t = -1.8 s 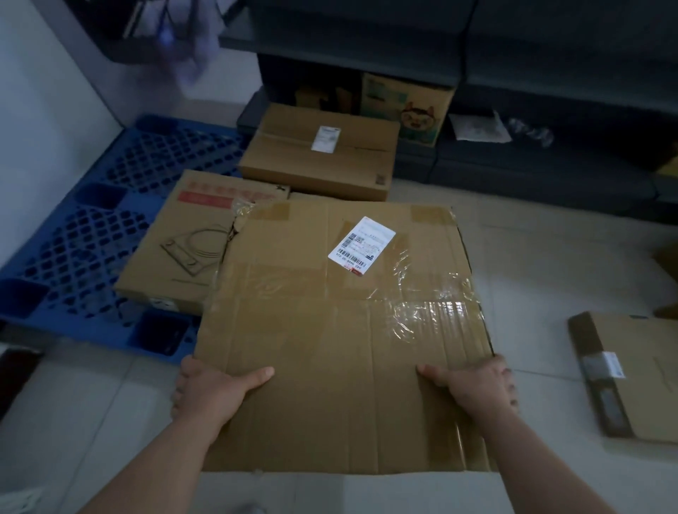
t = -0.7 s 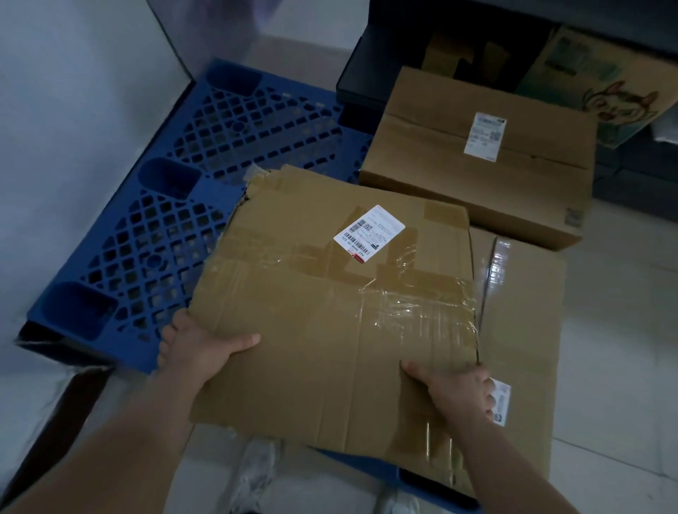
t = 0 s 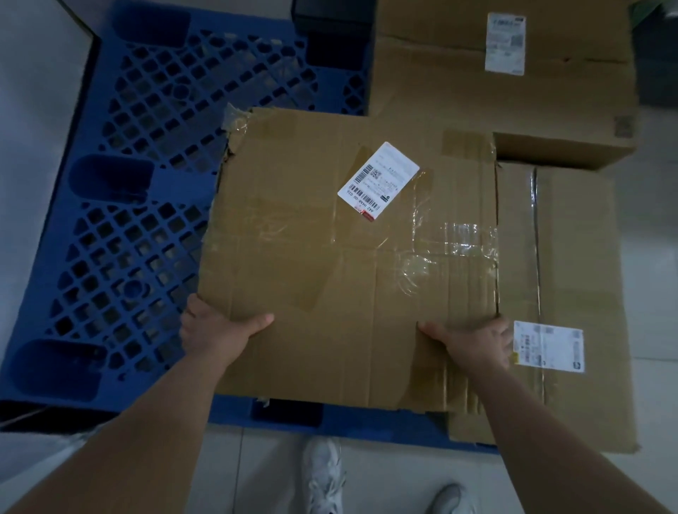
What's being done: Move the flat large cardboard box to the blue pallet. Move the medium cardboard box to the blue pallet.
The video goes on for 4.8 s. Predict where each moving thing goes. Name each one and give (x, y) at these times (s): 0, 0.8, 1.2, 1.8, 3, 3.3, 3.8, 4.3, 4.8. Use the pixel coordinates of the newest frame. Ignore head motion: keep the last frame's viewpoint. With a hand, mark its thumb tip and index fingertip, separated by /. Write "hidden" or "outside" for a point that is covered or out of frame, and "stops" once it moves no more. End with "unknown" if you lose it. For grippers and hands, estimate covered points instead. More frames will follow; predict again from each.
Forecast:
large flat taped cardboard box: (347, 258) (364, 263) stops
left hand: (273, 312)/(188, 294) (323, 292)/(278, 266) unknown
right hand: (421, 323)/(506, 318) (508, 324)/(560, 291) unknown

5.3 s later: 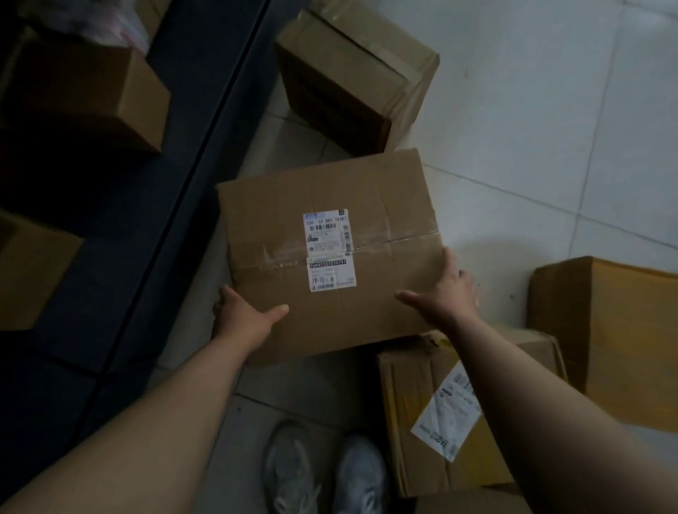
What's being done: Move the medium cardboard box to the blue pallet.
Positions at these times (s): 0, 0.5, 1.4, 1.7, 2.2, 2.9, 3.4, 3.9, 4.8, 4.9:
medium CHANDO cardboard box: (333, 252) (334, 244) (306, 320) (262, 459) outside outside hidden outside outside outside
left hand: (289, 306)/(236, 290) (303, 297)/(239, 289) outside/(8, 490) outside unknown
right hand: (393, 291)/(447, 249) (390, 281)/(451, 255) outside/(625, 420) outside unknown

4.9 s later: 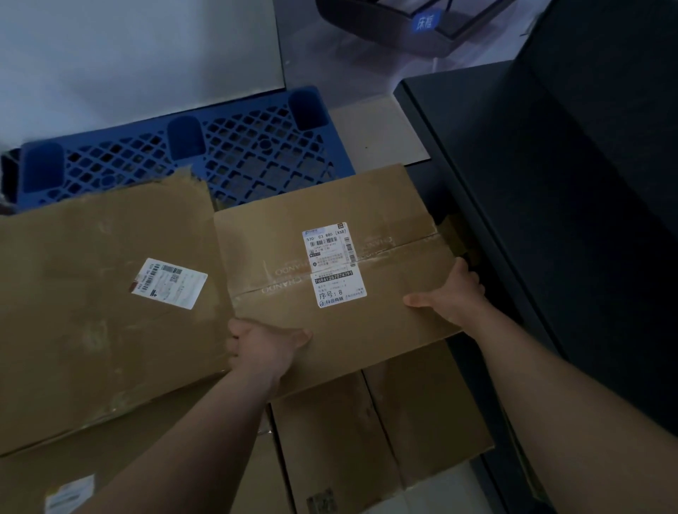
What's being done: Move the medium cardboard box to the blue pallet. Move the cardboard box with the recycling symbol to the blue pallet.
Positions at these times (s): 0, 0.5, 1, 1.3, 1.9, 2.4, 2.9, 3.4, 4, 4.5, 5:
medium CHANDO cardboard box: (336, 271) (330, 264) (336, 257) (350, 259) stops
left hand: (309, 326)/(240, 325) (306, 321)/(233, 317) (275, 362)/(242, 328) (266, 477)/(265, 417) outside unknown
right hand: (398, 299)/(451, 259) (401, 291)/(458, 254) (377, 368)/(434, 333) outside/(427, 492) outside unknown

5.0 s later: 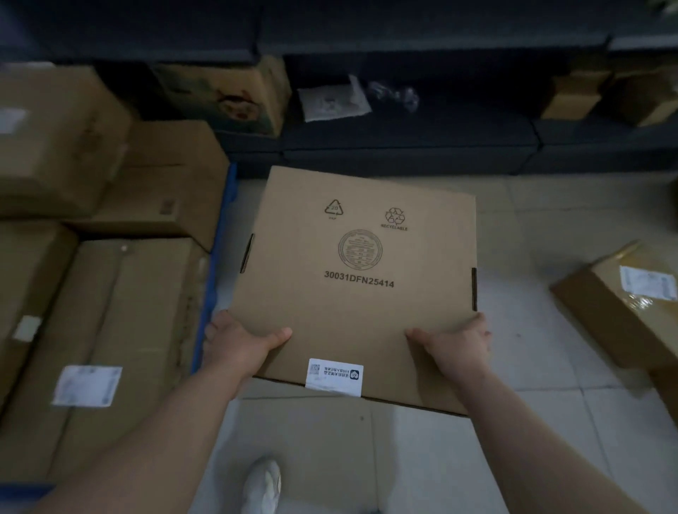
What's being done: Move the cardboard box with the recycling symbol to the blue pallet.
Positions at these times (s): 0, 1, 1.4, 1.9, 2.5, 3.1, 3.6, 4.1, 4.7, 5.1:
flat cardboard box with recycling symbol: (358, 278) (90, 334) (99, 311) (98, 299) (106, 297) (131, 331) (107, 329) (111, 300) (98, 298) (99, 297)
left hand: (292, 329)/(232, 314) (7, 414)/outside (25, 360)/outside (60, 361)/(9, 348) (57, 341)/outside (67, 387)/(10, 409) (101, 399)/(67, 440) (118, 358)/(92, 396) (109, 357)/(78, 394) (106, 356)/(76, 390)
right hand: (406, 327)/(469, 317) (138, 358)/(203, 326) (133, 340)/(195, 318) (142, 330)/(190, 309) (140, 324)/(183, 312) (170, 324)/(217, 313) (152, 273)/(160, 241) (176, 257)/(190, 218) (172, 247)/(180, 217) (176, 247)/(181, 215)

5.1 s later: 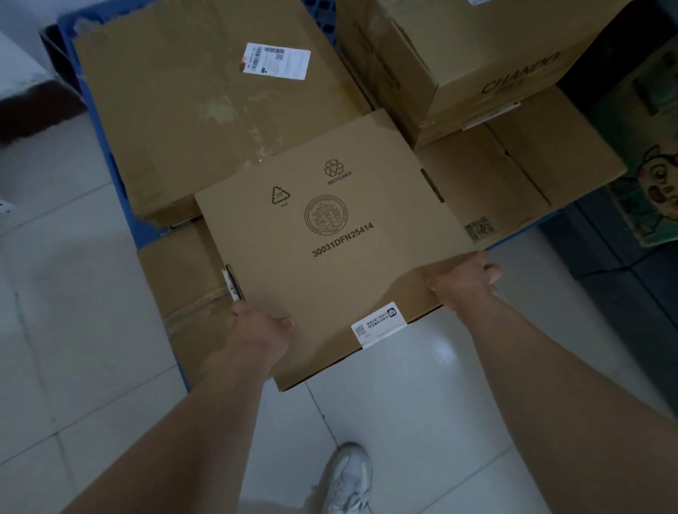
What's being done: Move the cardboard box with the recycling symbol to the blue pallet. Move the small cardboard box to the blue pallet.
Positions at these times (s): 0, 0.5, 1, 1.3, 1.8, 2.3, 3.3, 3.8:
left hand: (291, 317)/(247, 310) (296, 292)/(265, 279) (346, 161)/(340, 94) unknown
right hand: (442, 287)/(484, 258) (437, 284)/(467, 244) outside unknown

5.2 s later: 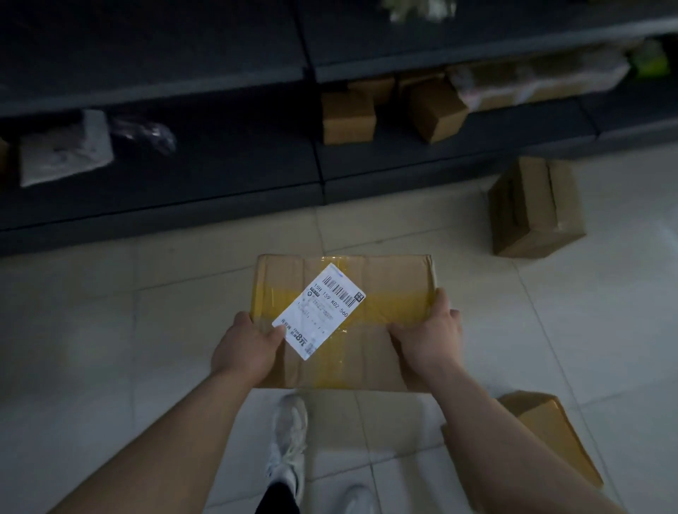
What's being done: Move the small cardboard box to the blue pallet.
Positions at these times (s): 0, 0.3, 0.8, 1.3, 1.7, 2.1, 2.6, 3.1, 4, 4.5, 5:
small cardboard box with yellow tape and label: (344, 320) (319, 321) outside outside outside outside outside outside outside outside outside
left hand: (279, 321)/(253, 323) (251, 328)/(226, 332) outside outside outside outside outside outside outside outside outside
right hand: (392, 324)/(434, 290) (366, 318)/(412, 277) outside/(17, 201) outside outside outside outside outside outside outside outside

